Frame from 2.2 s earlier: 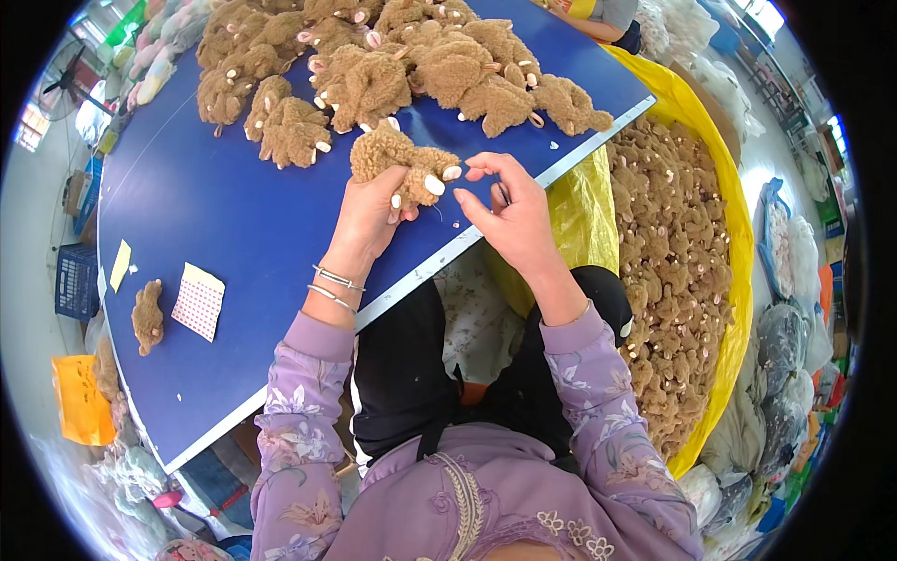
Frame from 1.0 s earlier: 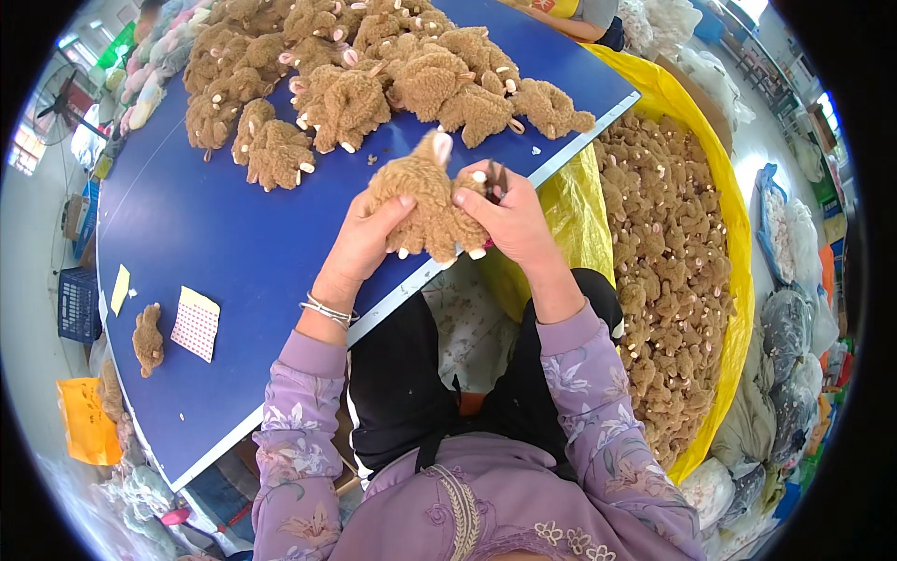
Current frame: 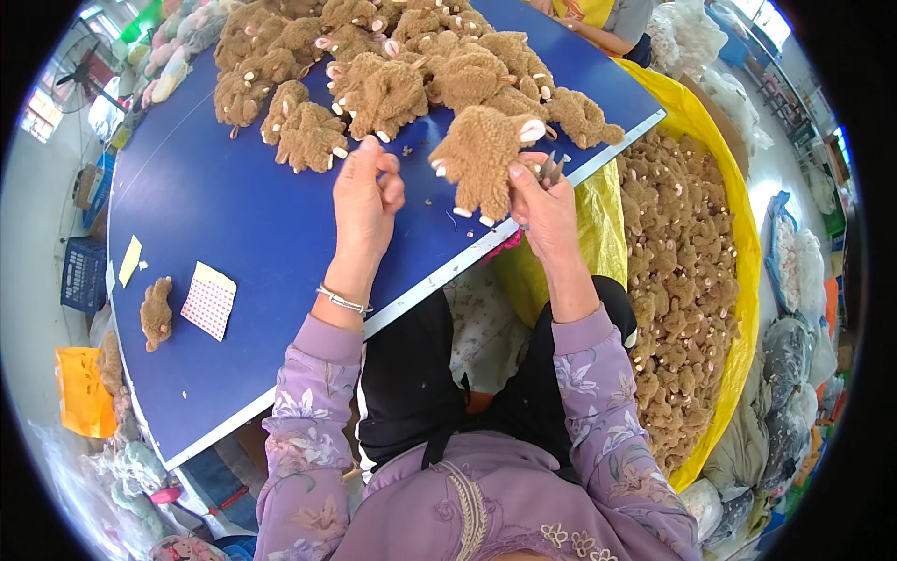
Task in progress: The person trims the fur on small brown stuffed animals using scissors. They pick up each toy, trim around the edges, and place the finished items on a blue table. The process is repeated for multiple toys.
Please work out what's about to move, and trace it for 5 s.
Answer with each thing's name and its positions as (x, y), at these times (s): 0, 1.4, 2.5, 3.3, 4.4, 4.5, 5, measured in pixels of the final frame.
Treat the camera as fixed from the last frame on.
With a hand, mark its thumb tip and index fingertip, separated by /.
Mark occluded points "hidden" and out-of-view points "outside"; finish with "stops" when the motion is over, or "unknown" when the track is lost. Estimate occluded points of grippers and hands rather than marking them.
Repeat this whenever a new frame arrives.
thread snips with pink cord: (551, 173) (522, 182) (544, 182) (554, 171) (488, 160) (489, 160) (511, 153)
brown plush animal: (481, 157) (431, 161) (480, 167) (472, 199) hidden hidden hidden
brown plush animal: (384, 94) (384, 94) (384, 94) (384, 94) (442, 191) (447, 198) (466, 212)
left hand: (367, 140)/(385, 152) (457, 178)/(450, 159) (453, 186)/(459, 211) (437, 174)/(446, 186) (403, 157)/(424, 154) (438, 188)/(444, 179) (465, 201)/(461, 183)
right hand: (515, 167)/(514, 163) (486, 188)/(487, 191) (504, 185)/(506, 173) (526, 166)/(521, 178) (465, 158)/(450, 160) (468, 155)/(450, 156) (483, 148)/(475, 166)

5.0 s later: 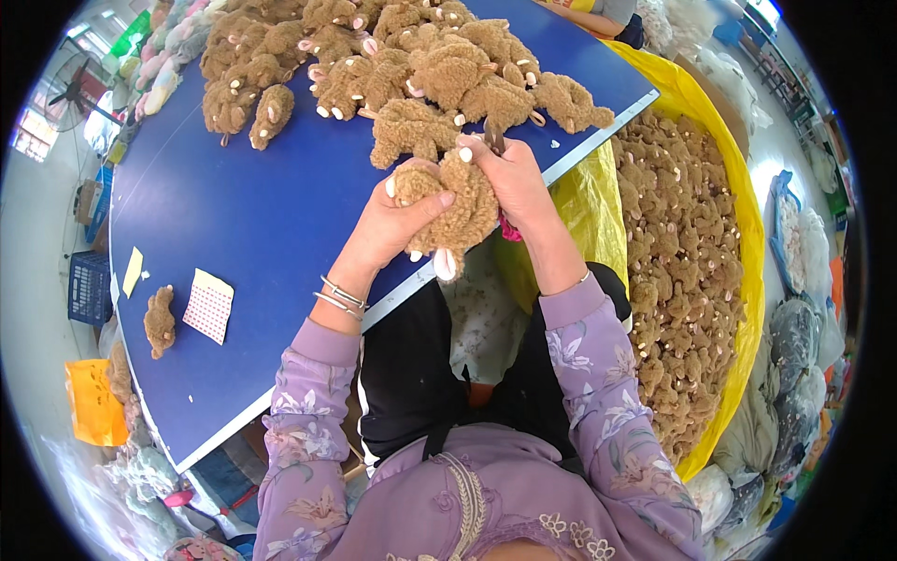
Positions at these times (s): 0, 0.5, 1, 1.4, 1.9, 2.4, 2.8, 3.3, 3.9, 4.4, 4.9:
thread snips with pink cord: (495, 142) (514, 141) (493, 140) (493, 143) (499, 158) (465, 203) (458, 195) (492, 167) (457, 201) (467, 189) (493, 185)
brown plush animal: (448, 205) (453, 174) (456, 200) (455, 195) (413, 152) (394, 149) (390, 152) (399, 150) (382, 148) (393, 142) (392, 149)
left hand: (448, 194)/(445, 176) (446, 185)/(447, 174) (469, 238)/(462, 248) (454, 201)/(464, 199) (427, 157)/(428, 139) (404, 145)/(410, 139) (405, 151)/(412, 151) (430, 159)/(414, 143) (404, 145)/(404, 137) (417, 151)/(416, 143) (410, 148)/(408, 141)
right hand: (465, 139)/(459, 157) (480, 141)/(473, 133) (461, 144)/(456, 145) (462, 142)/(453, 147) (464, 154)/(464, 158) (433, 200)/(440, 184) (432, 194)/(438, 174) (456, 169)/(463, 178) (421, 203)/(430, 189) (425, 192)/(438, 195) (451, 184)/(472, 180)

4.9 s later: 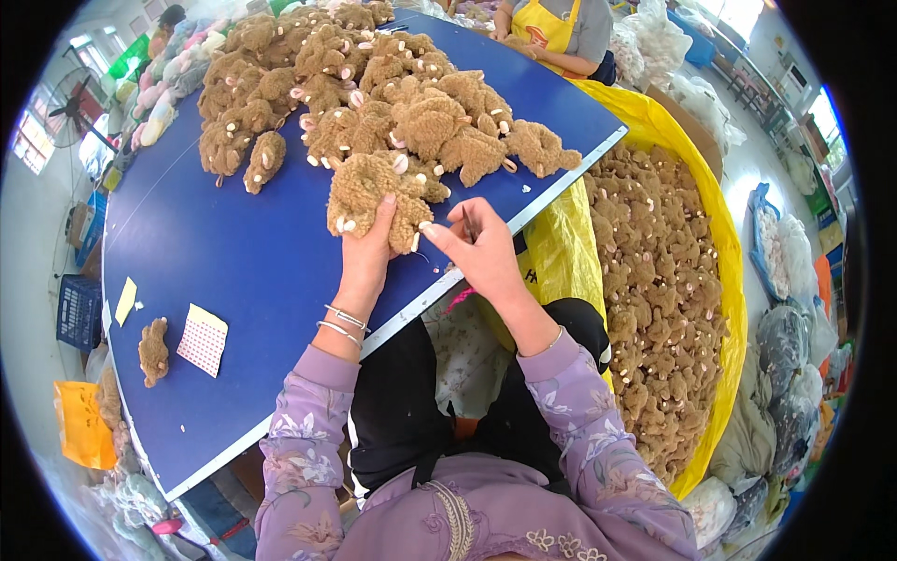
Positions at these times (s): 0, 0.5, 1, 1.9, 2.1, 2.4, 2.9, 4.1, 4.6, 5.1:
thread snips with pink cord: (468, 230) (471, 213) (463, 223) (601, 182) (534, 217) (476, 210) (476, 211) (456, 242) (452, 242) (461, 239)
brown plush animal: (376, 199) (375, 196) (390, 201) (637, 111) (747, 174) hidden hidden hidden hidden hidden
brown plush animal: (426, 180) (426, 180) (426, 180) (426, 180) (403, 180) (401, 189) (417, 195) (392, 196) (404, 201) (395, 205)
left hand: (392, 198)/(390, 191) (375, 192)/(385, 190) (392, 197)/(396, 193) (435, 215)/(440, 214) (390, 194)/(378, 178) (388, 207)/(377, 186) (407, 197)/(389, 175) (370, 188)/(381, 186) (392, 191)/(394, 191) (369, 188)/(372, 176)
right hand: (430, 231)/(449, 226) (445, 210)/(445, 220) (432, 226)/(443, 216) (601, 149)/(575, 139) (527, 166)/(515, 167) (443, 208)/(459, 187) (443, 223)/(443, 230) (427, 238)/(430, 229) (428, 243)/(441, 233) (444, 253)/(462, 245)

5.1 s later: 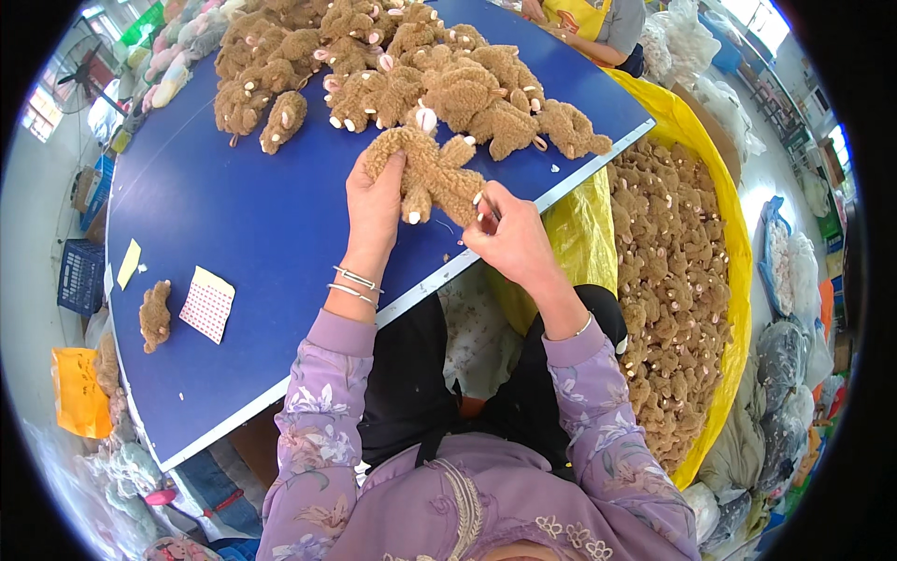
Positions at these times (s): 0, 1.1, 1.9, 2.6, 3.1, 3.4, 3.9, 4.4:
thread snips with pink cord: (489, 213) (503, 206) (524, 183) (520, 181) (549, 163) (518, 170) (528, 171) (527, 174)
brown plush animal: (425, 171) (430, 173) (455, 193) (474, 177) (747, 181) hidden hidden hidden
brown plush animal: (283, 121) (283, 121) (283, 121) (283, 121) (283, 121) (283, 121) (331, 169) (395, 227)
brown plush animal: (238, 108) (238, 108) (238, 108) (238, 108) (238, 108) (240, 105) (325, 100) (358, 149)
brown plush animal: (352, 100) (352, 100) (352, 100) (352, 100) (352, 100) (352, 100) (366, 111) (438, 135)
brown plush animal: (397, 95) (397, 95) (397, 95) (397, 95) (397, 95) (397, 95) (408, 105) (446, 103)
left hand: (397, 152)/(400, 140) (412, 155)/(417, 147) (439, 162)/(444, 161) (467, 184)/(466, 170) (351, 117)/(353, 115) (222, 83)/(214, 86) (348, 91)/(336, 88) (394, 185)/(379, 136)
right hand: (471, 225)/(490, 219) (469, 206)/(481, 201) (486, 191)/(487, 187) (490, 193)/(497, 194) (522, 169)/(517, 160) (502, 167)/(488, 175) (510, 165)/(495, 170) (580, 148)/(594, 136)

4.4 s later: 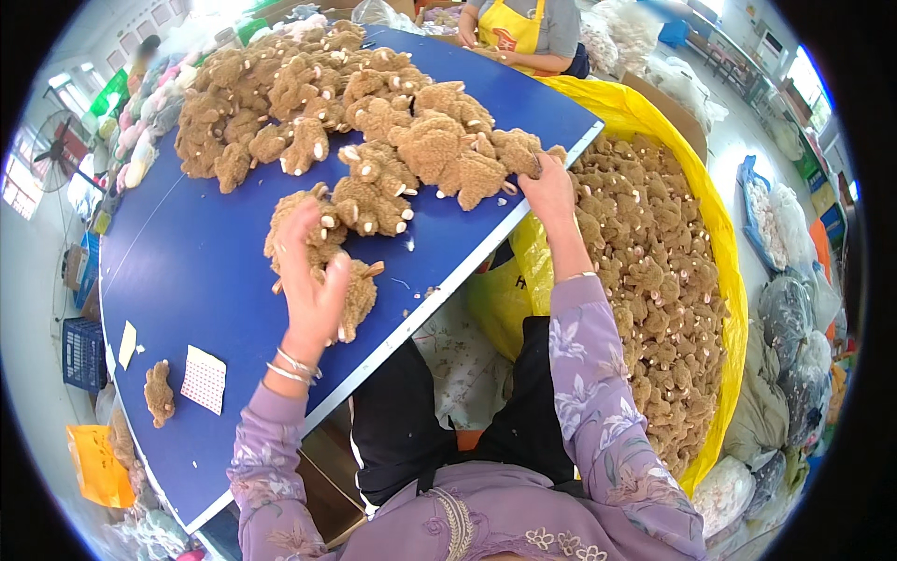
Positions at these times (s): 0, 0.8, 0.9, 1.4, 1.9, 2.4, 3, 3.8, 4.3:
thread snips with pink cord: (470, 215) (468, 222) (466, 219) (452, 239) (471, 217) (472, 211) (462, 222) (475, 208) (452, 248)
brown plush animal: (521, 151) (446, 287) (447, 289) (381, 221) (389, 219) (425, 214) (417, 227) (428, 249) (384, 226)
brown plush animal: (350, 295) (314, 288) stops
left hand: (342, 257)/(319, 214) (443, 282)/(446, 262) (448, 285)/(448, 267) (368, 224)/(375, 210) (385, 226)/(385, 208) (368, 218)/(410, 218) (422, 241)/(422, 229) (416, 238)/(422, 226) (370, 222)/(388, 217)
right hand: (526, 171)/(539, 154) (446, 227)/(447, 232) (441, 225)/(442, 230) (427, 245)/(432, 225) (441, 220)/(446, 227) (436, 222)/(435, 208) (432, 243)/(431, 218) (454, 204)/(446, 207) (425, 250)/(430, 231)

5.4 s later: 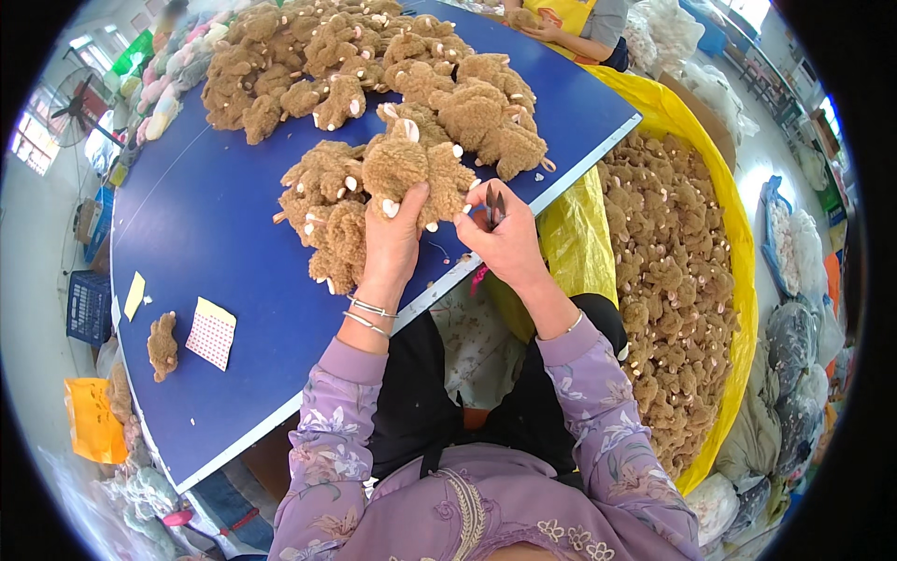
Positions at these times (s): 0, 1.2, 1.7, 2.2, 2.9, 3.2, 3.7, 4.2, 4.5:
thread snips with pink cord: (495, 209) (494, 199) (501, 209) (513, 204) (554, 150) (536, 172) (500, 197) (539, 203) (513, 249)
brown plush animal: (416, 174) (443, 200) (441, 207) (453, 200) hidden hidden hidden hidden hidden
brown plush animal: (512, 147) (512, 147) (512, 147) (512, 147) (504, 164) (477, 196) (443, 187) (438, 183) (410, 170)
left hand: (423, 185)/(417, 170) (443, 194)/(447, 179) (431, 194)/(441, 181) (429, 186)/(448, 183) (449, 199)/(447, 184) (470, 206)/(445, 172) (455, 201)/(433, 176) (442, 205)/(420, 178) (418, 191)/(396, 169)
right hand: (458, 221)/(467, 210) (461, 217)/(458, 200) (470, 226)/(466, 210) (482, 219)/(477, 211) (525, 160)/(528, 141) (505, 185)/(504, 161) (463, 204)/(474, 185) (498, 229)/(502, 228) (494, 265)/(497, 262)

